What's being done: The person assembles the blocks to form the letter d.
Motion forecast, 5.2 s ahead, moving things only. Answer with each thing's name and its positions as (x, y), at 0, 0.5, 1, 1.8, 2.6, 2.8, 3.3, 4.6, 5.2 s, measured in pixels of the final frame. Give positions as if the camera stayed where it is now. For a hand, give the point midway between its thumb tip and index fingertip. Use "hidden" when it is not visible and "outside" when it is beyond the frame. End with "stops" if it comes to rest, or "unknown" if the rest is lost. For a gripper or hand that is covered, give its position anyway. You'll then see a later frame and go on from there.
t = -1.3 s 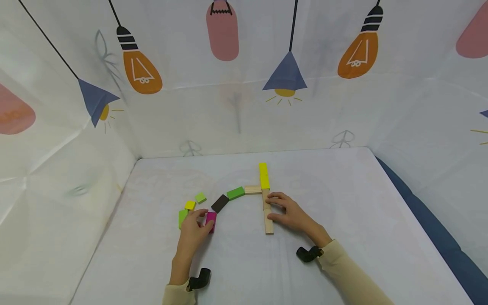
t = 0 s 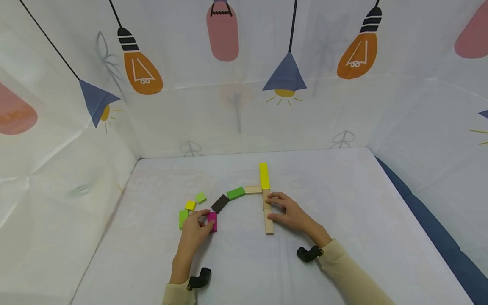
left hand: (211, 220) (211, 220) (211, 220) (209, 219) (189, 215) (187, 214) (183, 216) (190, 225) (190, 225)

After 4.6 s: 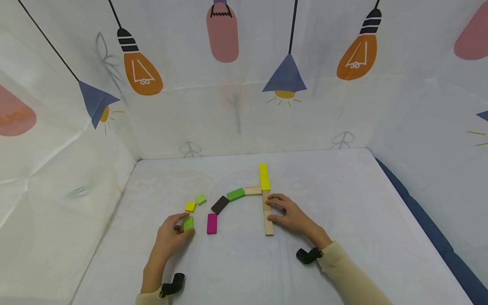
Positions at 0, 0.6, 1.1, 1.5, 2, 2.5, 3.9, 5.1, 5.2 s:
light green rectangular block: (188, 225) (189, 224) (189, 224) (189, 224) (189, 224) (190, 223) (200, 228) (231, 238) (231, 238)
left hand: (189, 226) (190, 226) (189, 227) (188, 224) (188, 225) (188, 225) (199, 230) (230, 239) (230, 240)

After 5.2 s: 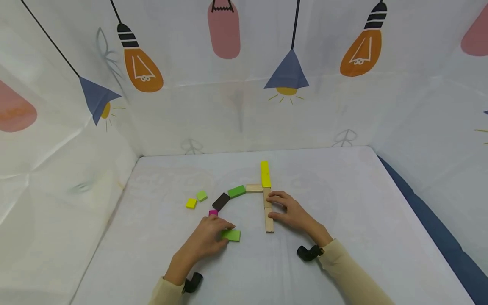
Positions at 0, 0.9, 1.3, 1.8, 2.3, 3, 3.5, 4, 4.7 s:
left hand: (230, 237) (229, 236) (229, 238) (226, 240) (223, 240) (216, 229) (212, 226) (213, 225) (209, 219)

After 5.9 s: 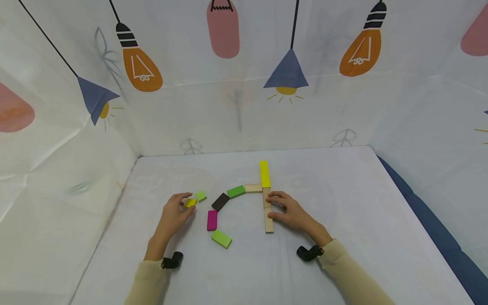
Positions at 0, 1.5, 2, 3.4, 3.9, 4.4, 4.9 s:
small yellow square block: (191, 203) (192, 208) (196, 210) (234, 229) (245, 232) stops
left hand: (192, 203) (193, 210) (197, 213) (237, 234) (249, 237) stops

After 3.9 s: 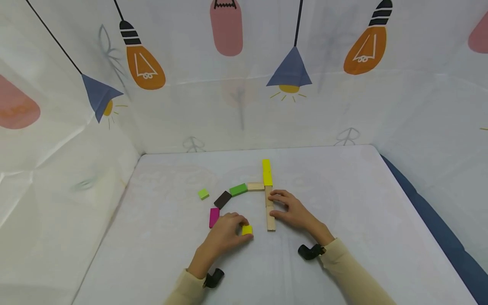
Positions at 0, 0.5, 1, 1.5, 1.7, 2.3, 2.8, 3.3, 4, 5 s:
light green rectangular block: (224, 237) (224, 237) (224, 237) (224, 237) (224, 237) (224, 236) (229, 234) (232, 231) stops
left hand: (251, 235) (252, 234) (252, 233) (238, 230) (231, 234) (226, 240) (231, 239) (234, 235) (227, 227) (215, 223)

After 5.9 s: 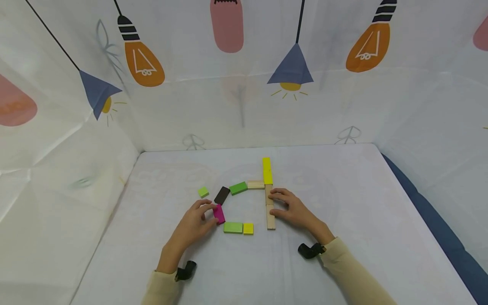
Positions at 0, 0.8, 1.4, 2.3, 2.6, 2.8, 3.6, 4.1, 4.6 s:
small light green square block: (203, 191) (203, 191) (202, 191) (216, 198) (225, 202) (229, 204) (237, 206) (240, 208) (243, 212)
left hand: (216, 217) (201, 193) (201, 194) (215, 201) (224, 206) (228, 207) (236, 210) (240, 213) (243, 216)

